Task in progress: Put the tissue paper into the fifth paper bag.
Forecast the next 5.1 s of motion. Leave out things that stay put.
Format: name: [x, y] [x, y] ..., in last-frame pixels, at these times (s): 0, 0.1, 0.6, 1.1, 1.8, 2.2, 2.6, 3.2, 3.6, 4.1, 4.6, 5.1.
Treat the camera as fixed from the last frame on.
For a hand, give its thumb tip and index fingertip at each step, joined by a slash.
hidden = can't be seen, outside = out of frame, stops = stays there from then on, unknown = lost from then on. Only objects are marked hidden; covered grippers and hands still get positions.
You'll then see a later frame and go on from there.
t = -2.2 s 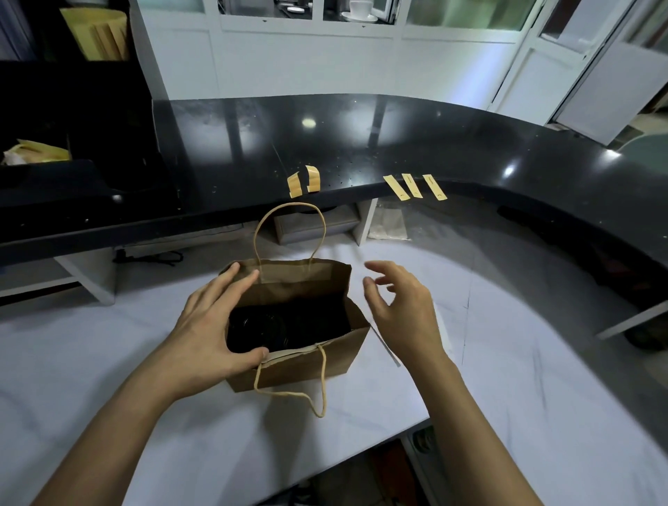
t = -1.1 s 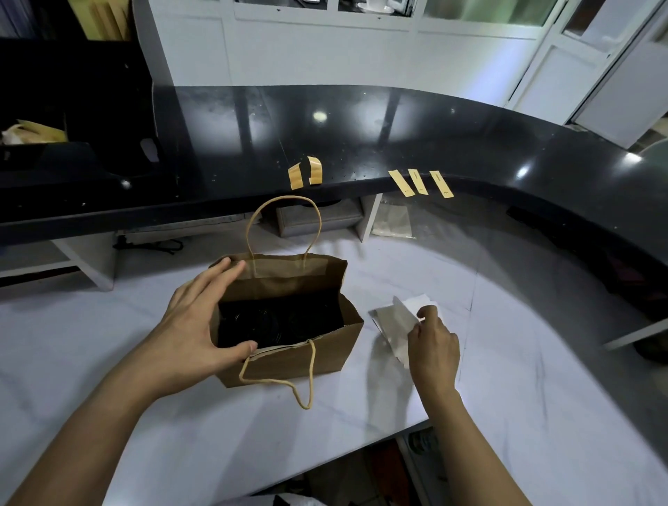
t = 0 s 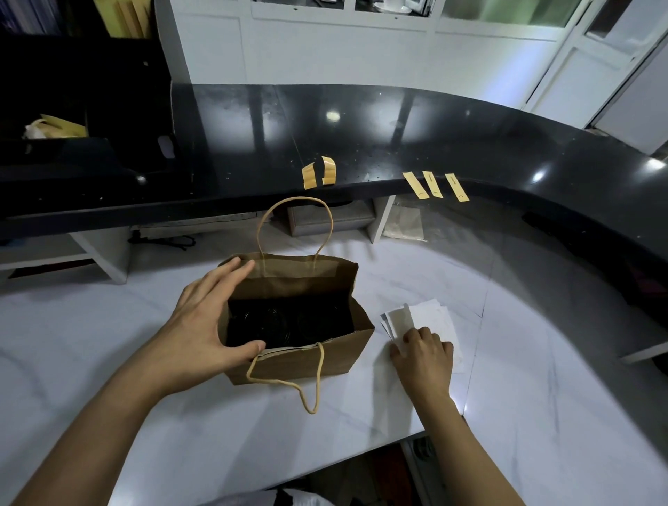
brown paper bag: [296, 319] [296, 319] [295, 319] [295, 319] [291, 319] [289, 320] [286, 320] [267, 325] [254, 327] [246, 325] [190, 330] [114, 334]
white tissue paper: [426, 321] [425, 320] [419, 321] [412, 314] [408, 317] [407, 308] [385, 253] [250, 317] [246, 327] [69, 329] stops
left hand: [264, 344]/[253, 258] [263, 343]/[252, 259] [262, 344]/[251, 258] [262, 344]/[249, 259] [257, 344]/[246, 258] [256, 346]/[245, 260] [254, 345]/[241, 259] [239, 350]/[221, 261] [230, 351]/[206, 262] [213, 352]/[189, 264] [152, 359]/[117, 270] [65, 356]/[23, 270]
right hand: [403, 359]/[410, 360] [408, 364]/[410, 363] [410, 343]/[407, 353] [428, 341]/[413, 327] [401, 338]/[410, 341] [414, 318]/[420, 299] [394, 253]/[400, 252] [289, 318]/[274, 315] [247, 341]/[262, 322] [296, 280]/[300, 272] [241, 281]/[239, 264] [169, 278]/[172, 262]

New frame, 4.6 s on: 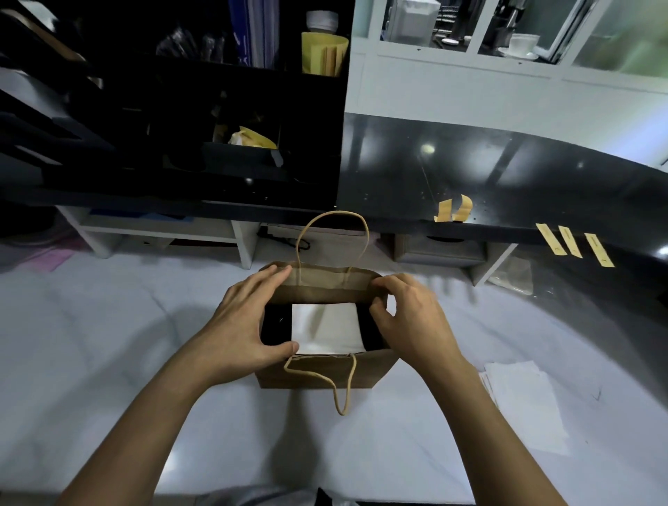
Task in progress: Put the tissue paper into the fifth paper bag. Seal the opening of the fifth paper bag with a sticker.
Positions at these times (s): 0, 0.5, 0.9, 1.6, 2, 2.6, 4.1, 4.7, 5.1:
brown paper bag: [326, 328] [267, 313] [254, 310] [249, 314] [248, 312] [277, 319] [320, 320] [316, 324] [315, 327]
tan sticker strip: [444, 211] [444, 211] [444, 211] [444, 211] [444, 211] [444, 211] [441, 224] [418, 235] [399, 285]
left hand: [295, 344]/[286, 261] [232, 321]/[222, 246] [216, 316]/[210, 245] [198, 286]/[187, 266] [209, 308]/[206, 293] [233, 306]/[232, 292] [267, 304]/[275, 296] stops
right hand: [374, 295]/[371, 279] [316, 277]/[316, 263] [304, 276]/[305, 263] [313, 268]/[319, 283] [298, 276]/[299, 290] [334, 303]/[330, 293] [438, 232]/[434, 235] [418, 248]/[414, 243] [400, 291]/[400, 290]

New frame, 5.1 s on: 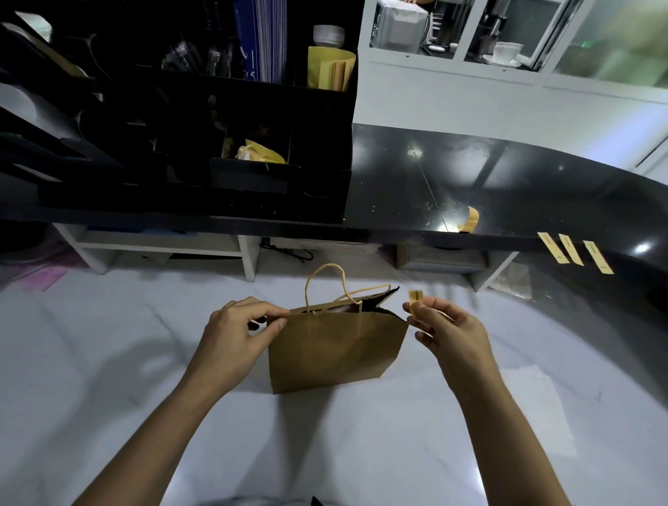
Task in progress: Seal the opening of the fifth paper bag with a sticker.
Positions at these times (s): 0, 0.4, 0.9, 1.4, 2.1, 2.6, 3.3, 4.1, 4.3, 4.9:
brown paper bag: [334, 344] [330, 346] [323, 345] [321, 341] [321, 341] [322, 343] [323, 344] [305, 351] [306, 352] [311, 352]
tan sticker strip: [415, 299] [405, 322] [299, 342] [284, 321] [284, 333] [284, 330] [289, 336] [267, 325] stops
left hand: [281, 322]/[291, 315] [276, 328]/[286, 321] [272, 328]/[270, 320] [271, 329]/[263, 325] [272, 326]/[286, 313] [272, 327]/[287, 314] [283, 328]/[286, 325] [261, 318]/[265, 313] [259, 320]/[265, 310] [303, 336]/[311, 313]
right hand: [417, 305]/[416, 304] [407, 326]/[407, 327] [301, 344]/[320, 346] [283, 323]/[313, 339] [281, 324]/[309, 340] [279, 329]/[305, 345] [288, 344]/[312, 361] [347, 325]/[356, 331] [368, 320]/[380, 309] [373, 313]/[369, 298]

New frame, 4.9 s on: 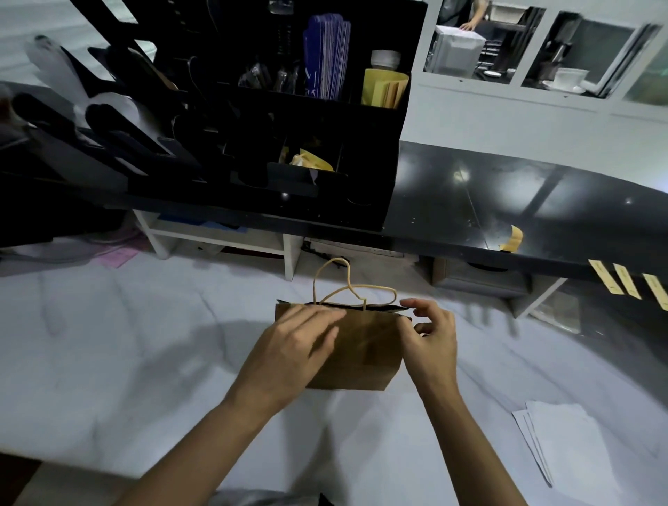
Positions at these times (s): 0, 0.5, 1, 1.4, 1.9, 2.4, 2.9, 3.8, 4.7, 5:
brown paper bag: [340, 345] [347, 344] [358, 340] stops
tan sticker strip: [514, 240] [514, 240] [514, 240] [514, 240] [509, 242] [509, 253] [494, 260] [410, 311] [405, 309] [404, 315]
left hand: [335, 328]/[344, 308] [369, 312]/[370, 270] [394, 309]/[395, 288] [393, 310]/[395, 285] [392, 312]/[395, 289] [393, 312]/[395, 289] [394, 311]/[395, 291] [397, 308]/[395, 300] [399, 305]/[407, 292] [400, 303]/[407, 299]
right hand: [404, 318]/[401, 302] [406, 317]/[404, 313] [419, 316]/[418, 312] [462, 278]/[451, 290] [508, 244]/[498, 257] [507, 259]/[502, 261] [492, 262]/[491, 269] [416, 304]/[427, 309] [408, 297]/[428, 317] [408, 303]/[428, 318]

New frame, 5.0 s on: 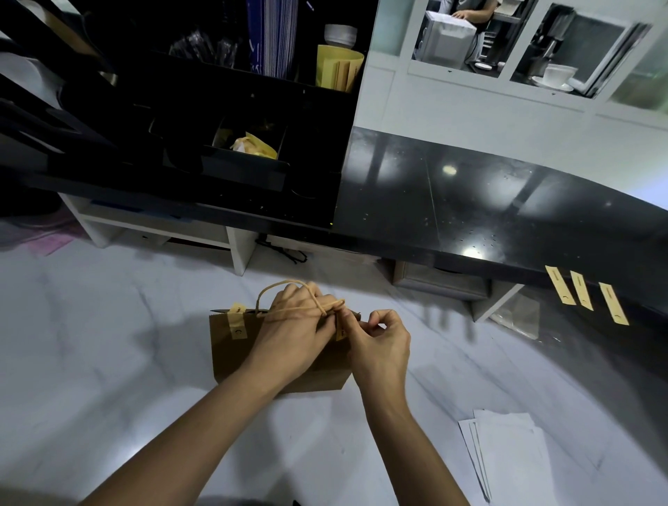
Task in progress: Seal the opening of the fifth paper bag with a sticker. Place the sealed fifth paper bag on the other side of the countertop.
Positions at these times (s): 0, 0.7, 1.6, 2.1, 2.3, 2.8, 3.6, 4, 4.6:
brown paper bag: [285, 351] [286, 350] [284, 351] [290, 357] [286, 356] [287, 352] [283, 351] [283, 352] [309, 332]
left hand: [335, 309]/[344, 304] [343, 311]/[344, 310] [346, 314]/[350, 297] [268, 331]/[274, 311] [230, 338]/[222, 323] [229, 339]/[214, 302] [235, 322]/[223, 301] [238, 363]/[219, 328] [260, 339]/[248, 297]
right hand: [343, 308]/[364, 326] [343, 322]/[355, 327] [343, 331]/[348, 339] [340, 338]/[356, 331] [337, 345]/[359, 330] [328, 363]/[351, 338] [329, 366]/[350, 341] [325, 369]/[346, 344] [353, 357]/[373, 336]

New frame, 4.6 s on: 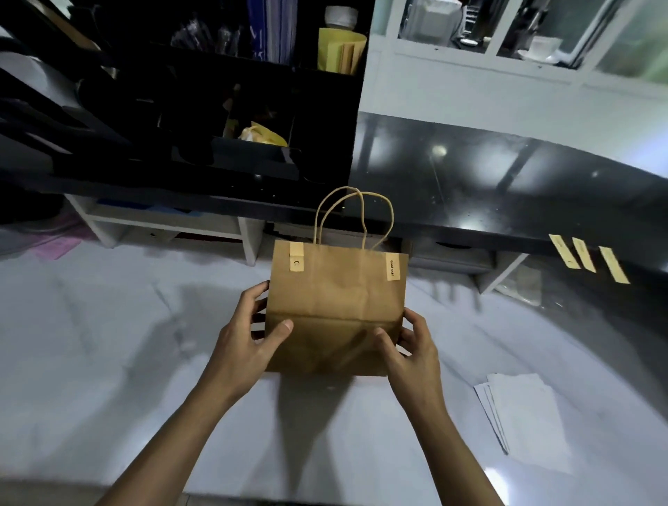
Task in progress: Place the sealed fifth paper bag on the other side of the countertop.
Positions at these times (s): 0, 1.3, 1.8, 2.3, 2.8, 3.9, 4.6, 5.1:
brown paper bag: [335, 311] outside hidden hidden hidden hidden hidden hidden
left hand: [291, 320]/[275, 282] outside/[591, 488] outside unknown
right hand: [378, 331]/[394, 311] outside unknown

